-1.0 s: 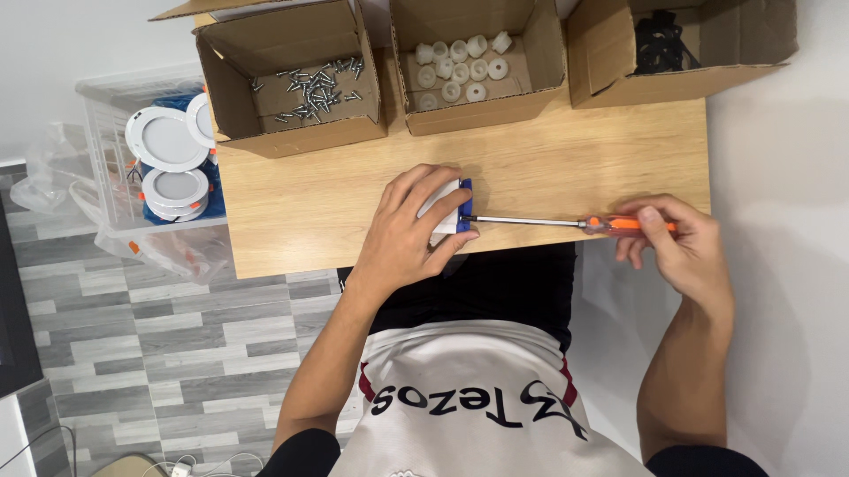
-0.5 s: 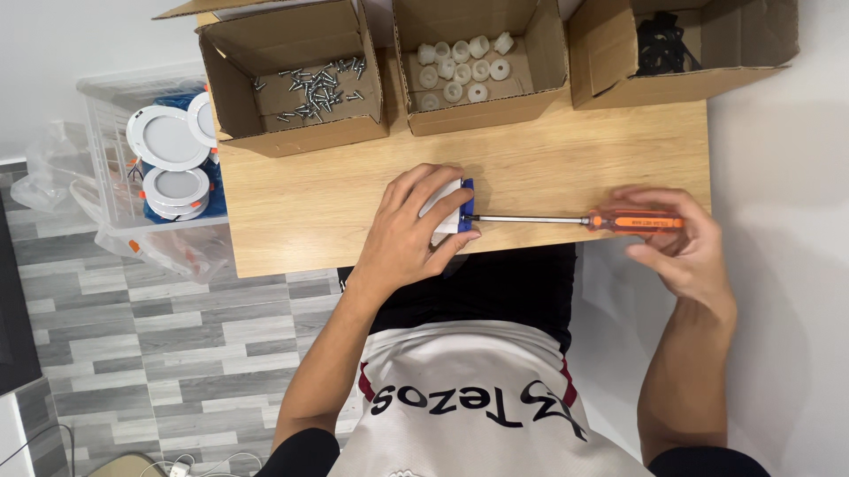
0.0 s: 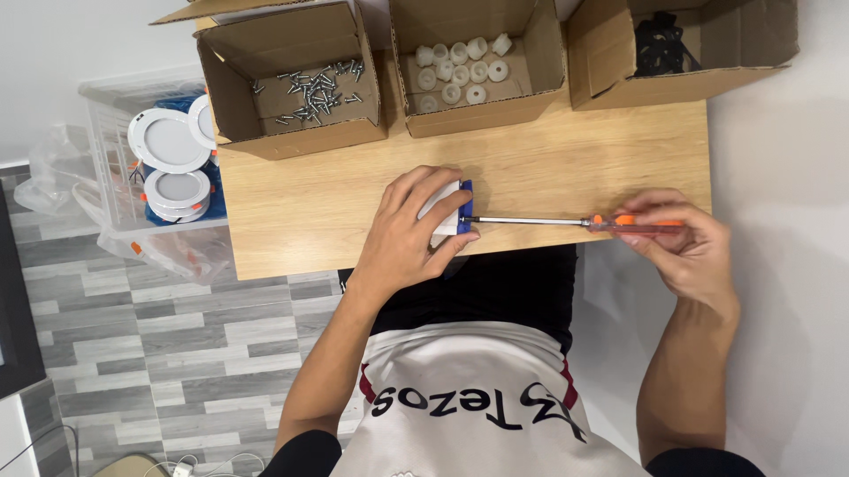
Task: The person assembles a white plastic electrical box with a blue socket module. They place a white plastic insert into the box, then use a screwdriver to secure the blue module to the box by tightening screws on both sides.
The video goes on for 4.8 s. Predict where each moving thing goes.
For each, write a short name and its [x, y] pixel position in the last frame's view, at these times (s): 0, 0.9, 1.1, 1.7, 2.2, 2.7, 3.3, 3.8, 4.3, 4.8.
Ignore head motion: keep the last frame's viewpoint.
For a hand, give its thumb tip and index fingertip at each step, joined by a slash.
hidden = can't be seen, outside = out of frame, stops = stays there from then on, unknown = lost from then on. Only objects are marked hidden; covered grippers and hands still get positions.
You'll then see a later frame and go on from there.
orange-handled screwdriver: [592, 223] [591, 229] [590, 237] [594, 238] [601, 237] [596, 238] [606, 228] [609, 225] [612, 234] [605, 244]
small metal screw: [466, 219] [466, 219] [466, 219] [466, 219] [462, 223] [470, 219] [408, 129] hidden hidden hidden
left hand: [477, 231]/[465, 198] [476, 232]/[465, 197] [477, 231]/[466, 196] [478, 231]/[466, 197] [456, 226]/[462, 221] [460, 219]/[462, 217] [405, 141]/[391, 138] [471, 242]/[462, 173] [477, 229]/[470, 204] [476, 238]/[470, 226]
right hand: [627, 239]/[636, 224] [632, 244]/[627, 204] [638, 239]/[629, 229] [641, 250]/[635, 237] [658, 254]/[658, 241] [646, 253]/[648, 242] [662, 246]/[660, 238] [658, 253]/[664, 237] [674, 247]/[679, 235] [664, 255]/[666, 244]

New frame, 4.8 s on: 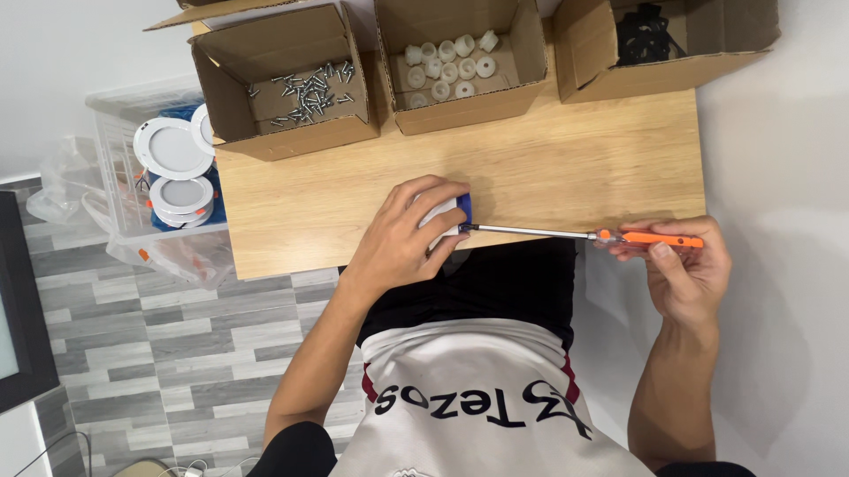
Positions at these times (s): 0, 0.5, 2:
right hand: [657, 245]/[659, 233] [656, 247]/[655, 235] [637, 222]/[625, 207]

